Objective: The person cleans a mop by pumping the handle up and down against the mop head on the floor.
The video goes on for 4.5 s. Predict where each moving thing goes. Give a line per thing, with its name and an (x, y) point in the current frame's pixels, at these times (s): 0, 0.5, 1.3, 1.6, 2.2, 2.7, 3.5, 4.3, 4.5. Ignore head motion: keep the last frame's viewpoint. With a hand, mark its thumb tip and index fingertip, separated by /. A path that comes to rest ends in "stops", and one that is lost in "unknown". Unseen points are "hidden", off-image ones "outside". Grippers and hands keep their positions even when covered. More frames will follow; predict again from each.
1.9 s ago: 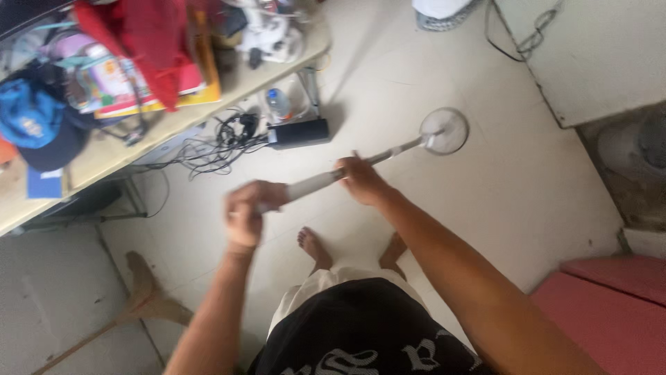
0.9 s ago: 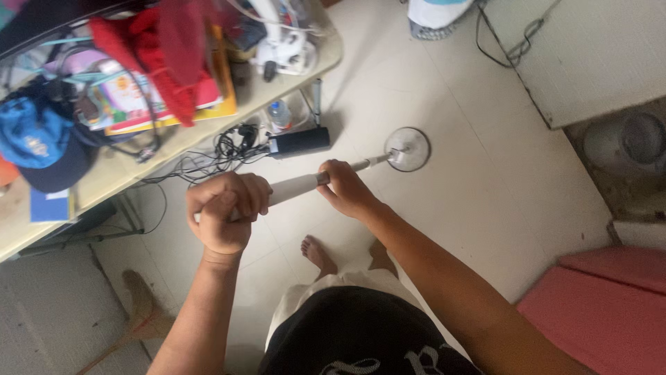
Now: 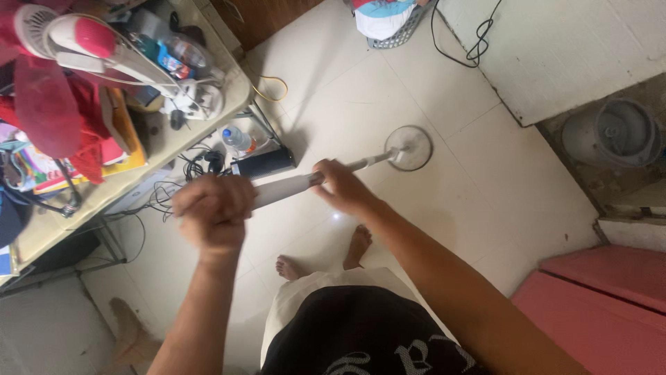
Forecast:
spin mop with round white head: (338, 172) (407, 182) (352, 293) (391, 279) (413, 274) (380, 368) (407, 352) (422, 238) (412, 268)
left hand: (209, 198)/(221, 215) (344, 240)/(348, 243) outside outside outside outside outside (447, 319)/(450, 319) (439, 372)/outside
right hand: (315, 188)/(317, 175) (388, 191)/(391, 176) (324, 297)/(325, 285) (368, 285)/(368, 274) (388, 280)/(382, 257) (358, 358)/(354, 341) (395, 321)/(382, 313) (412, 228)/(397, 219) (391, 253)/(383, 248)

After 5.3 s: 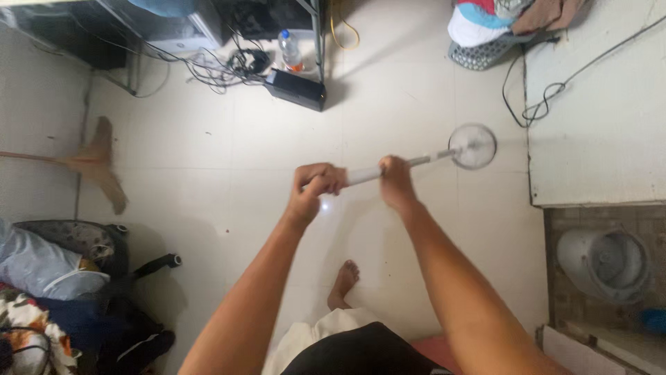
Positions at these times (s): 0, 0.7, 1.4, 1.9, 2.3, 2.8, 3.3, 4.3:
spin mop with round white head: (404, 165) (375, 188) (315, 209) (271, 188) (211, 200) (271, 164) (275, 146) (129, 248)
left hand: (327, 180)/(327, 188) (332, 226)/(340, 229) (219, 237)/(232, 239) (227, 260)/(227, 263) (112, 264)/(129, 273) (220, 235)/(228, 241) (229, 194)/(239, 201) outside/(5, 359)
right hand: (383, 167)/(381, 165) (377, 187)/(374, 184) (307, 212)/(301, 198) (294, 197)/(279, 184) (238, 205)/(227, 196) (287, 174)/(277, 168) (295, 159)/(287, 147) (169, 245)/(163, 232)

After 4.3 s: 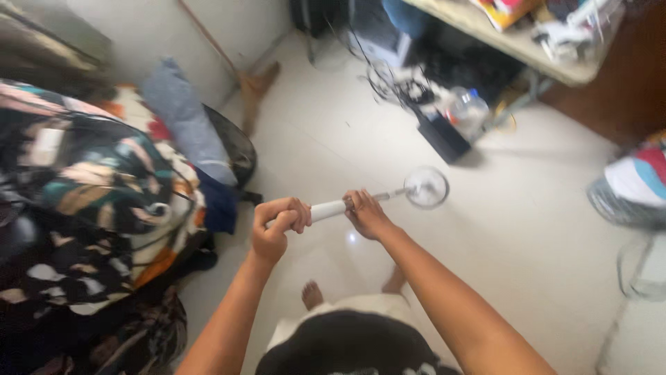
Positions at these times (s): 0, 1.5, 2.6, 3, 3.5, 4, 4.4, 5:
spin mop with round white head: (359, 202) (429, 98) (449, 17) (475, 80) outside (455, 38) (476, 21) (511, 77)
left hand: (293, 217)/(294, 230) (379, 51)/(377, 63) outside (438, 26)/(430, 38) outside outside outside (500, 5)/(489, 11)
right hand: (347, 215)/(350, 203) (413, 129)/(417, 120) (421, 58)/(429, 54) (446, 116)/(467, 108) (428, 44)/(440, 39) (429, 77)/(449, 69) (451, 60)/(465, 55) (477, 104)/(493, 104)

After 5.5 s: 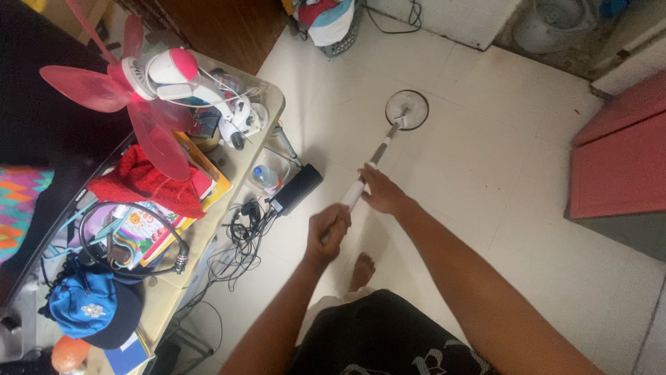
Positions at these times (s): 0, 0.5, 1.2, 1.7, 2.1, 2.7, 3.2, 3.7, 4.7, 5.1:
spin mop with round white head: (370, 167) (317, 247) (341, 225) (395, 135) (364, 131) (417, 118) (404, 89) (440, 78) (457, 117) (464, 124)
left hand: (341, 222)/(342, 228) (255, 311)/(260, 323) (277, 274)/(283, 282) (341, 164)/(346, 173) (267, 145)/(282, 161) (373, 130)/(381, 145) (371, 72)/(379, 93) (407, 95)/(414, 100) (444, 142)/(446, 148) (456, 139)/(453, 148)
right hand: (362, 194)/(360, 171) (314, 253)/(314, 244) (328, 237)/(330, 227) (381, 156)/(372, 138) (393, 164)/(380, 142) (402, 141)/(391, 127) (390, 114)/(387, 105) (425, 104)/(420, 101) (441, 145)/(441, 132) (448, 150)/(445, 128)

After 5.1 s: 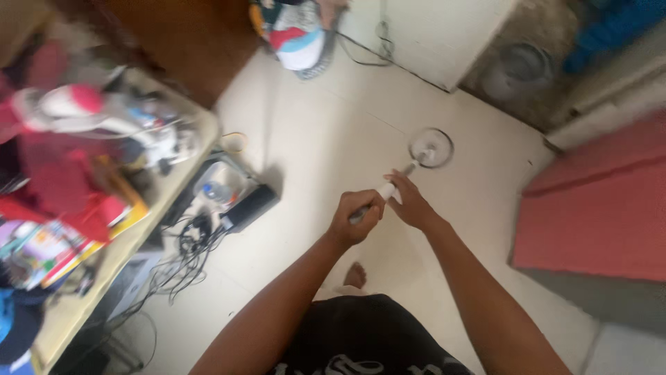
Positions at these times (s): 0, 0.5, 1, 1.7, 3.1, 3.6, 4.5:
spin mop with round white head: (396, 182) (325, 212) (239, 250) (217, 257) (236, 236) (243, 236) (195, 270)
left hand: (376, 209)/(373, 217) (282, 248)/(284, 257) (204, 314)/(201, 314) (179, 328)/(173, 332) (186, 289)/(201, 299) (196, 289)/(210, 299) (86, 334)/(111, 337)
right hand: (387, 199)/(386, 177) (332, 214)/(331, 198) (261, 256)/(264, 223) (245, 256)/(245, 235) (261, 235)/(251, 226) (267, 233)/(259, 224) (224, 264)/(220, 248)

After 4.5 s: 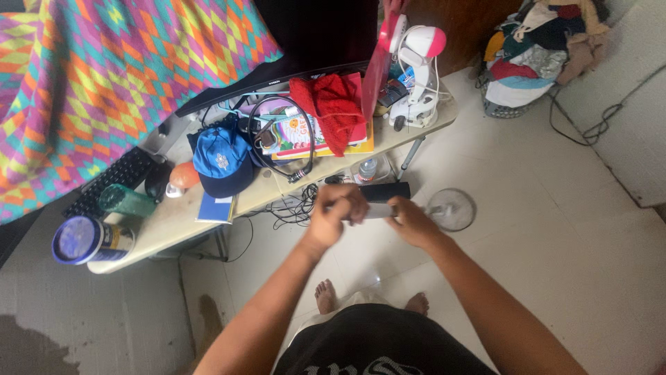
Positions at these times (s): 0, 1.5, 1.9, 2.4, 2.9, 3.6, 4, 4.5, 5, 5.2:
spin mop with round white head: (395, 210) (431, 216) (454, 208) (464, 200) (466, 195) (433, 212) (435, 227) (425, 242) (471, 268) (503, 296)
left hand: (350, 203)/(353, 216) (404, 232)/(400, 238) (420, 219)/(419, 228) (442, 220)/(435, 235) (444, 191)/(443, 212) (379, 204)/(375, 214) (387, 209)/(377, 218) (354, 216)/(351, 221) (417, 250)/(414, 255) (467, 275)/(459, 279)
right hand: (386, 219)/(390, 206) (430, 230)/(431, 210) (438, 213)/(439, 209) (443, 210)/(441, 200) (442, 208)/(445, 198) (407, 218)/(412, 214) (408, 224)/(415, 216) (394, 239)/(400, 231) (435, 257)/(441, 250) (465, 279)/(471, 273)

